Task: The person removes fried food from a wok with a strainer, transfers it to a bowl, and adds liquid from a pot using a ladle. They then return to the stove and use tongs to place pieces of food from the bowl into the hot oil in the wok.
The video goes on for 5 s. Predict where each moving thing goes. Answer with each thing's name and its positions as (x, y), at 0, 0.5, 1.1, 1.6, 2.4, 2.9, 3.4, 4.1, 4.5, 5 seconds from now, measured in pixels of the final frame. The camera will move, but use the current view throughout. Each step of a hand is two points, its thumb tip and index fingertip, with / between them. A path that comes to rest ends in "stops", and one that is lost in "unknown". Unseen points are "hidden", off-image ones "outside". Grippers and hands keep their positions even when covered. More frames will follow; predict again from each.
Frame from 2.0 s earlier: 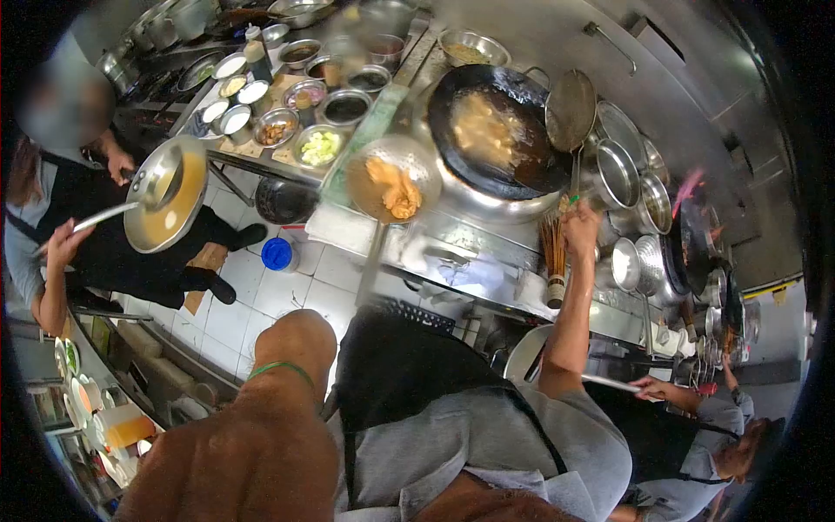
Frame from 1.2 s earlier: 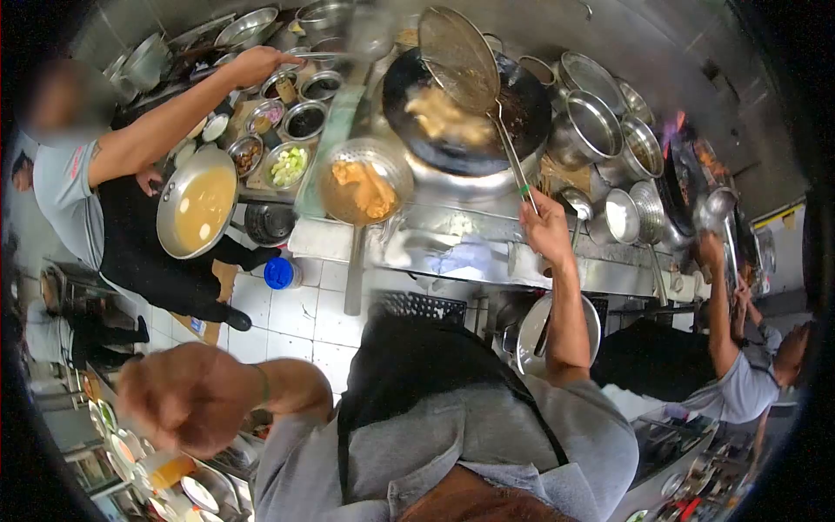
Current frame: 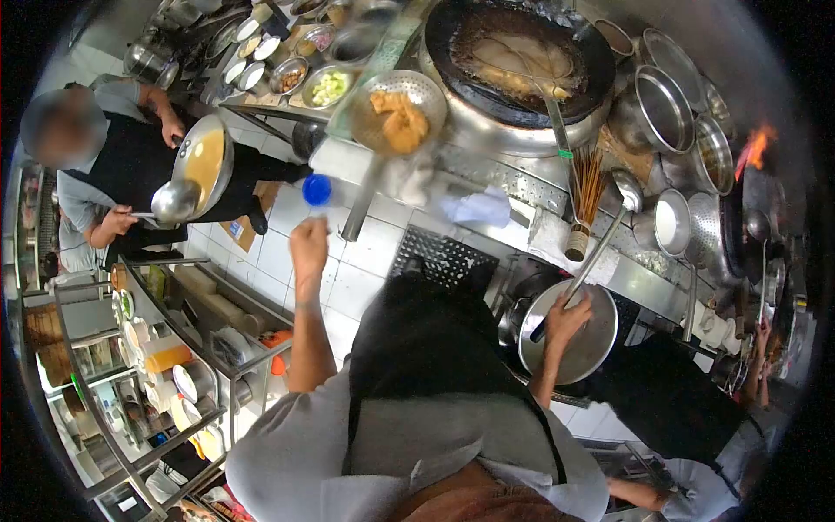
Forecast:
perforated steel strainer with long handle: (398, 115) (393, 114) (360, 99) (354, 120) (392, 129) (392, 129) hidden hidden hidden hidden
long steel ladle with wooden grip: (594, 257) (600, 258) (332, 194) (334, 196) (420, 332) (487, 518) outside outside (290, 513) (267, 487)
batch of golden fried food pieces: (401, 121) (396, 119) (366, 93) (355, 120) (451, 165) (570, 495) outside outside outside (286, 495)
left hand: (322, 217)/(325, 230) (374, 202)/(372, 206) (345, 211)/(341, 206) (340, 224)/(337, 221) (365, 218)/(380, 229) (417, 288)/(416, 288) (436, 322)/(433, 314) (475, 374)/(475, 361) (460, 398)/(465, 383) (353, 467)/(355, 453)
right hand: (568, 294)/(589, 292) (550, 312)/(552, 309) (340, 243)/(345, 237) (356, 242)/(358, 238) (388, 373)/(387, 356) (442, 510)/(452, 502) outside outside (274, 493)/(285, 493) (244, 469)/(258, 471)

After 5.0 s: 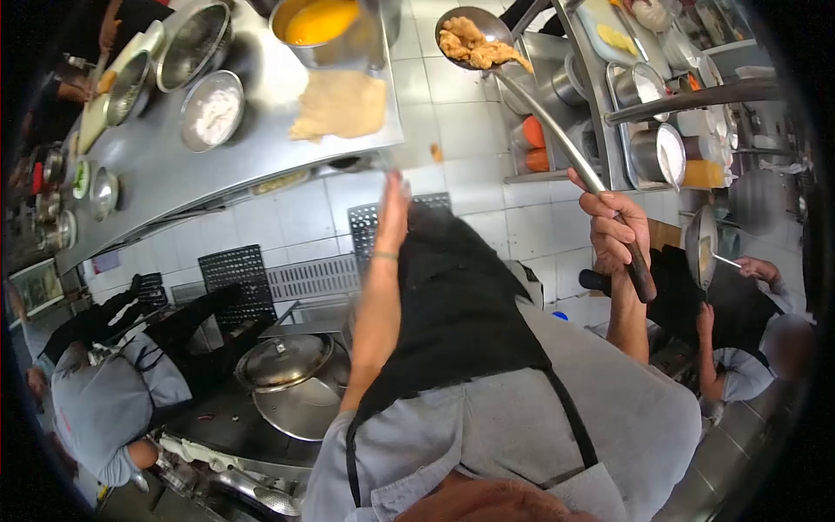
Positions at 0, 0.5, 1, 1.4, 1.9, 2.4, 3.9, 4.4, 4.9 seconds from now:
long steel ladle with wooden grip: (548, 128) (582, 199) (644, 146) (660, 72) (650, 65) (638, 65) (527, 198) (505, 136) (481, 113)
batch of golden fried food pieces: (475, 44) (532, 103) (610, 47) (654, 33) (653, 47) (645, 48) stops
left hand: (391, 174)/(399, 172) (366, 272)/(370, 271) (352, 265)/(358, 264) (370, 275)/(369, 284) (373, 274)/(374, 284) (377, 282)/(379, 293) (363, 281)/(370, 283) (410, 11)/outside outside
right hand: (609, 192)/(574, 174) (602, 255)/(583, 233) (641, 181)/(632, 169) (646, 79)/(645, 88) (627, 62)/(628, 65) (616, 73)/(622, 73) (537, 225)/(542, 230) (509, 150)/(510, 159) (487, 125)/(490, 125)

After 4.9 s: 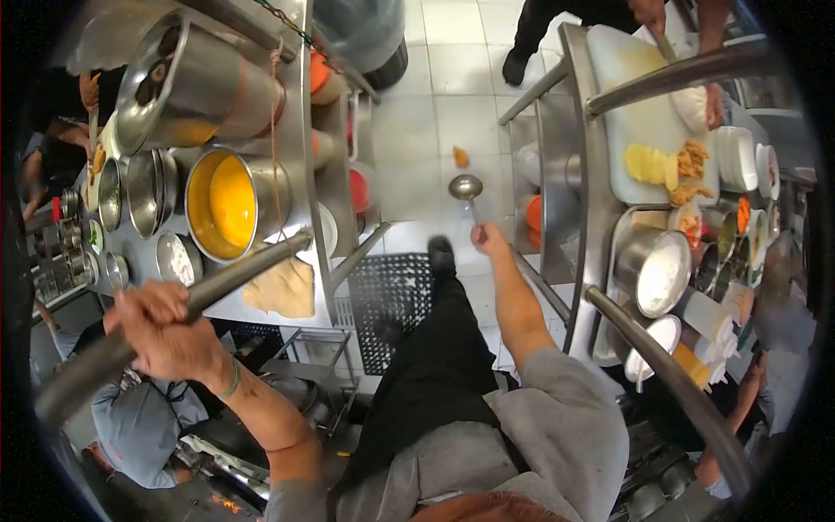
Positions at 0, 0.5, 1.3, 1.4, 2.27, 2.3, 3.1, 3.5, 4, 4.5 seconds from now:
long steel ladle with wooden grip: (471, 206) (470, 184) outside outside outside outside (624, 261) (425, 246) (372, 333) (267, 466)
single golden fried food piece: (461, 157) (461, 157) outside hidden outside outside (647, 104) (647, 104) (647, 104) hidden
left hand: (124, 300)/(136, 310) (114, 330)/(154, 342) (125, 334)/(134, 318) (127, 331)/(135, 316) (157, 259)/(152, 245) (156, 257)/(148, 244) (141, 311)/(112, 285) (217, 340)/(190, 316) (308, 416)/(307, 406) (319, 461)/(317, 455)
right hand: (476, 221)/(478, 223) (478, 187)/(479, 186) outside outside (524, 4)/(531, 27) (531, 30)/(535, 56) (490, 175)/(507, 137) (442, 301)/(448, 305) (416, 328)/(421, 318) (295, 432)/(278, 418)

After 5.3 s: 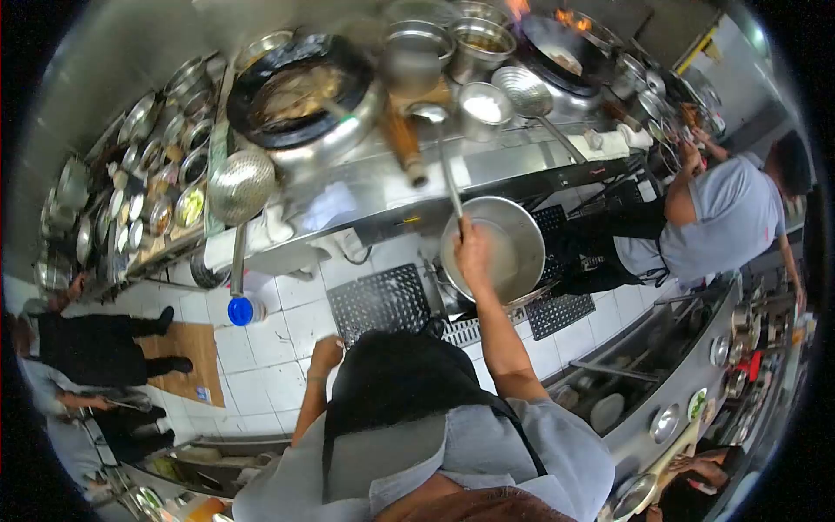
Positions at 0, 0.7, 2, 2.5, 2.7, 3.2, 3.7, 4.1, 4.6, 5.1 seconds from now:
wire mesh skimmer with green-banded handle: (308, 94) (308, 94) (268, 96) (247, 89) (244, 66) (258, 56) (280, 63) (287, 53) (298, 66) (323, 33)
perforated steel strainer with long handle: (243, 188) (243, 188) (243, 188) (243, 188) (243, 188) (241, 188) (190, 167) (232, 66) (267, 76) (274, 108)
left hand: (337, 345)/(343, 341) (336, 370)/(340, 367) (274, 329)/(275, 326) (284, 340)/(288, 337) (283, 334)/(285, 330) (226, 273)/(243, 268) (213, 254)/(216, 245) (210, 145)/(209, 144) (223, 138)/(223, 136) (218, 161)/(217, 139)
right hand: (458, 235)/(466, 214) (375, 122)/(380, 111) (330, 115)/(327, 114) (314, 140)/(311, 141) (321, 127)/(317, 119) (326, 124)/(321, 116) (331, 102)/(322, 91) (335, 122)/(333, 109) (339, 143)/(335, 147) (351, 137)/(348, 137)

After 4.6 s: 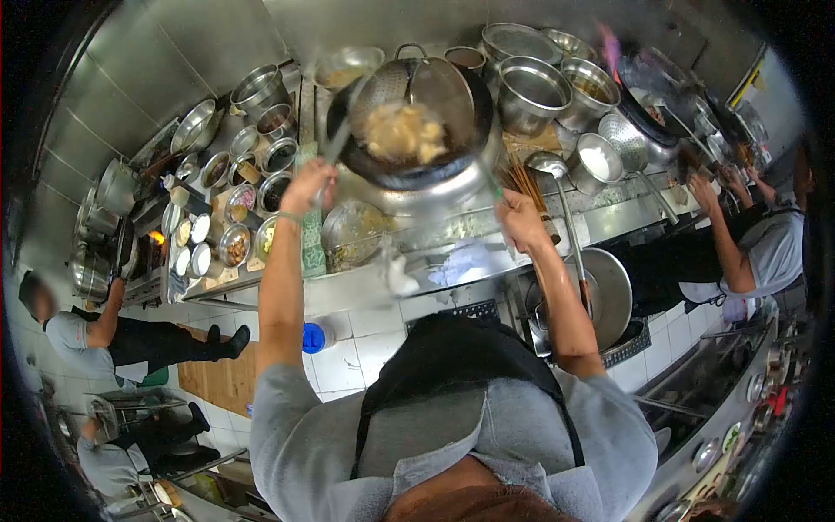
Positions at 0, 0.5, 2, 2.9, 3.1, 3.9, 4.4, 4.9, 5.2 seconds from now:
wire mesh skimmer with green-banded handle: (444, 104) (483, 73) (530, 82) stops
perforated steel strainer with long handle: (381, 102) (392, 142) (374, 142) stops
steel bowl of pale raw food pieces: hidden hidden outside outside outside (585, 378) (439, 329) (340, 242) (326, 245)
left hand: (335, 172)/(332, 168) (328, 198)/(325, 171) (475, 297)/(478, 285) (545, 356)/(550, 350) (567, 376)/(569, 368) (543, 379)/(537, 372) (400, 353)/(395, 349) (319, 275)/(316, 271) (307, 279)/(304, 274)
right hand: (496, 205)/(491, 209) (517, 204)/(513, 204) (565, 280)/(554, 274) (612, 484)/(612, 480) (606, 514)/outside (575, 397)/(572, 381) (506, 338)/(486, 331) (504, 289)/(498, 294) (522, 263)/(515, 260)

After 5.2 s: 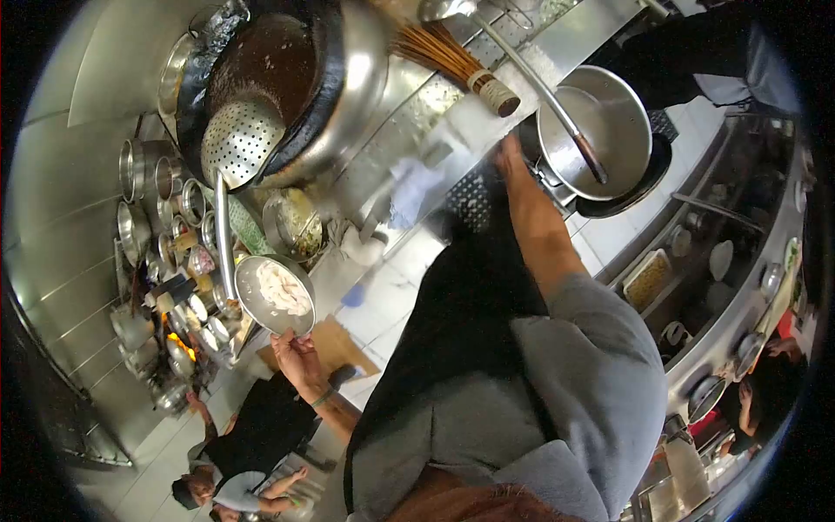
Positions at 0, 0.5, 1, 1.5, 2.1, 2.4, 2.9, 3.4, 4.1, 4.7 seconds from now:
steel bowl of pale raw food pieces: (275, 295) (284, 298) (273, 294) (262, 285) (268, 280) (275, 283) (293, 303) (288, 321) (312, 324) (307, 305)
left hand: (288, 331)/(282, 328) (311, 334)/(301, 328) (302, 331)/(294, 331) (281, 323)/(284, 323) (286, 317)/(287, 319) (301, 320)/(292, 319) (320, 333)/(317, 333) (314, 351)/(313, 352) (336, 357)/(333, 358) (327, 341)/(324, 342)
right hand: (503, 122)/(494, 121) (483, 116)/(479, 119) (484, 113)/(479, 111) (470, 132)/(470, 133) (481, 120)/(477, 117) (482, 114)/(478, 112) (472, 113)/(467, 112) (463, 111)/(459, 111) (459, 118)/(456, 118) (462, 127)/(459, 125)

